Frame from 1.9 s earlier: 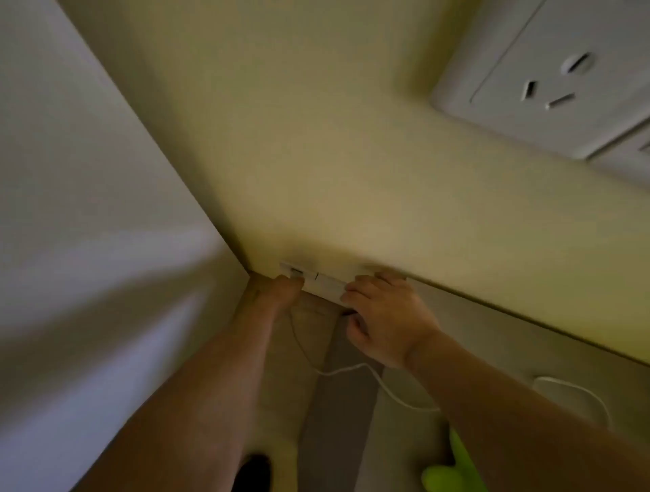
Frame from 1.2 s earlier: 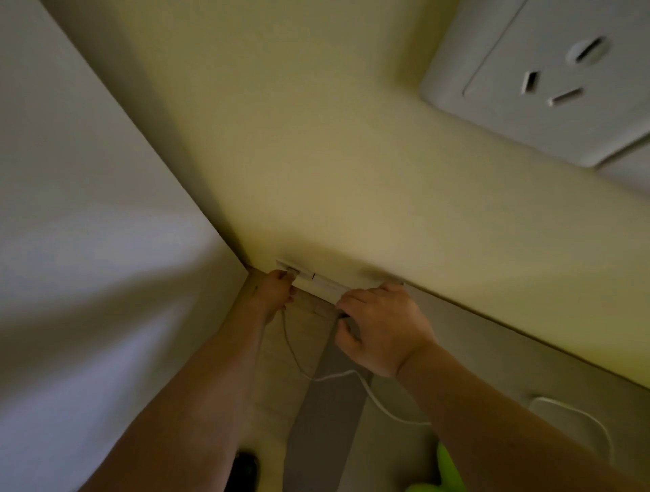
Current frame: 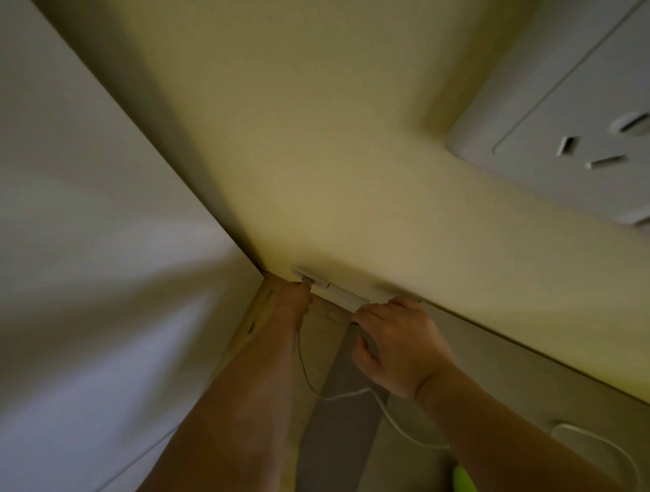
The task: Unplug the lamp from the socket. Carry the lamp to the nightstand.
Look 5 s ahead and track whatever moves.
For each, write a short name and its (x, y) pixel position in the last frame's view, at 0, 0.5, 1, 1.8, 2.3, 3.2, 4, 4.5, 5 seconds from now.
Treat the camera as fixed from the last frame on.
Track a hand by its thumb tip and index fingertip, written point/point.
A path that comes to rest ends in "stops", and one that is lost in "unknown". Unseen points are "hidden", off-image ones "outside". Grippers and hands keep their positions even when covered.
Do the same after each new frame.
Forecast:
green octopus desk lamp: (463, 481) (463, 481) (463, 481) outside outside outside hidden hidden hidden
white power plug with cord: hidden (294, 363) (306, 340) outside hidden hidden hidden hidden hidden

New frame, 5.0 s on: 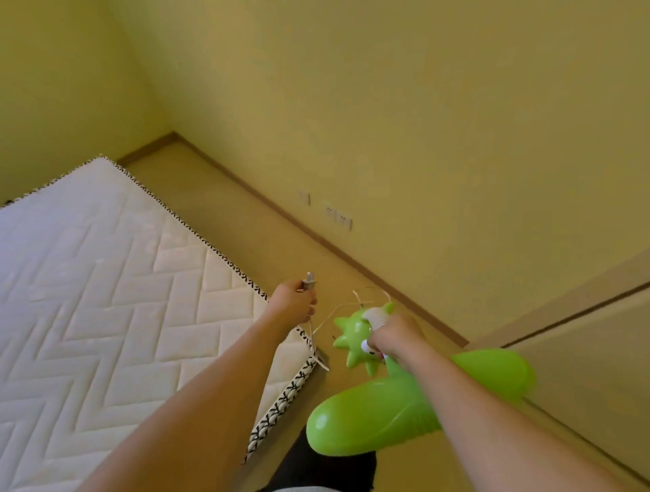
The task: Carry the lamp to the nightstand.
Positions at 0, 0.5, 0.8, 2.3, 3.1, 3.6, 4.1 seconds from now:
green octopus desk lamp: (384, 365) (366, 226) (324, 187) (100, 46) outside outside outside
white power plug with cord: (309, 282) (287, 190) (247, 174) (41, 52) outside outside outside
left hand: (312, 287)/(316, 291) (292, 194)/(296, 194) (252, 175)/(257, 174) (43, 47)/(47, 48) outside outside outside
right hand: (373, 343)/(373, 339) (357, 212)/(358, 211) (312, 178)/(315, 177) (88, 43)/(92, 45) outside outside outside

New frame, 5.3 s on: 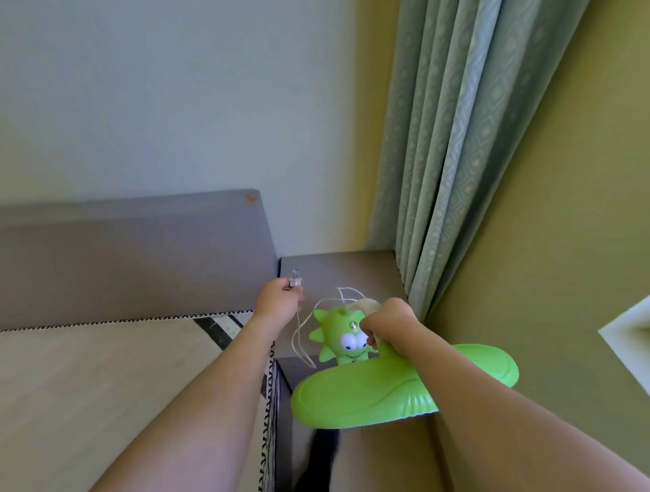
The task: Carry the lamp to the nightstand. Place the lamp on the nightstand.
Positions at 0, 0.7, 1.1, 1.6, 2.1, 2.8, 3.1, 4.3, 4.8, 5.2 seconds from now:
green octopus desk lamp: (366, 357) (363, 316) (365, 324) (366, 328) (358, 298) (359, 292) stops
white power plug with cord: (295, 281) (325, 267) (324, 299) (328, 291) (331, 291) (331, 291) (331, 291) (337, 281) (350, 267) (369, 267)
left hand: (297, 290)/(303, 291) (326, 268)/(326, 273) (324, 295)/(321, 303) (329, 284)/(327, 294) (314, 270)/(310, 280) (325, 326)/(325, 336) (336, 322)/(337, 328) (328, 294)/(327, 297) (337, 275)/(340, 277) (347, 275)/(349, 277)
right hand: (374, 332)/(372, 330) (357, 268)/(362, 263) (357, 272)/(363, 269) (359, 271)/(363, 274) (350, 249)/(361, 252) (379, 339)/(374, 324) (380, 330)/(379, 316) (382, 296)/(379, 284) (380, 278)/(378, 263) (366, 279)/(366, 273)

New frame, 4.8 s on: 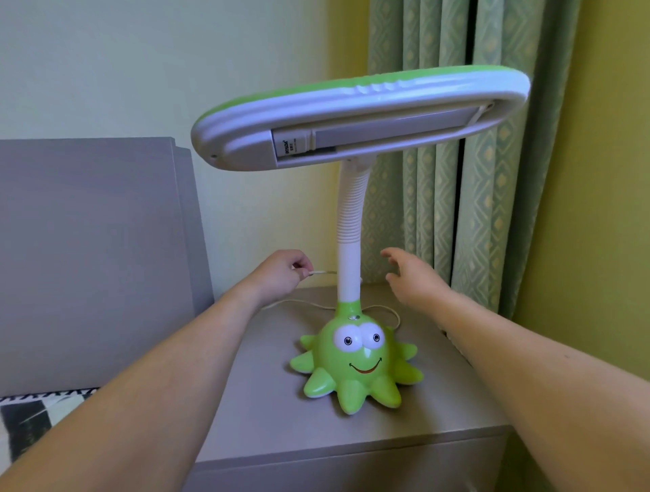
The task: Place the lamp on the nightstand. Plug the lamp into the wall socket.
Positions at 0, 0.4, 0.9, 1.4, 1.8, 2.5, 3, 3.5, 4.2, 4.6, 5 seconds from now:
white power plug with cord: (333, 273) (367, 275) (466, 295) outside outside outside outside outside outside stops
left hand: (308, 268)/(313, 272) (326, 270)/(330, 271) (350, 281)/(349, 260) (524, 360)/(518, 376) outside outside outside outside outside outside outside
right hand: (390, 273)/(383, 250) (364, 281)/(363, 274) (451, 288)/(459, 293) outside outside outside outside outside outside stops

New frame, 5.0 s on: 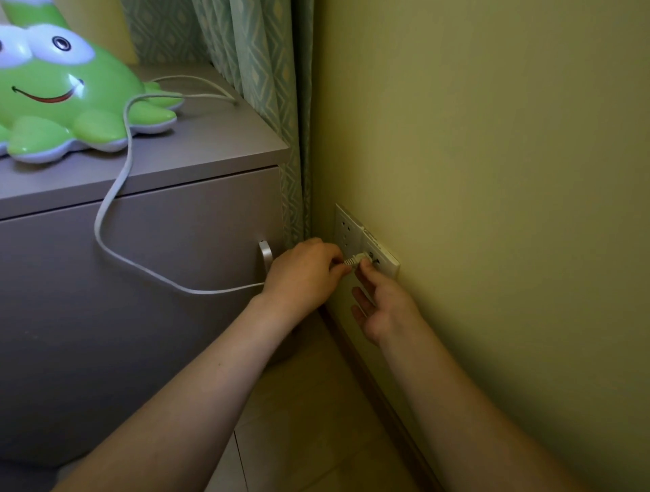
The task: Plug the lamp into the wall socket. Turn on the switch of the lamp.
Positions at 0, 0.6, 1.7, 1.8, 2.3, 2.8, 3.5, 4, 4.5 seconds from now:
left hand: (351, 259)/(344, 255) (354, 258)/(350, 257) (370, 258)/(357, 261) (370, 259)/(359, 260) (375, 257)/(362, 262) (374, 260)/(364, 265) (261, 169)/(254, 122) outside outside
right hand: (352, 260)/(354, 264) (353, 325)/(363, 314) (332, 358)/(339, 353) (333, 362)/(340, 354) (334, 364)/(342, 354) (334, 360)/(339, 356) (303, 233)/(321, 241) (34, 31)/(78, 2) outside/(23, 12)

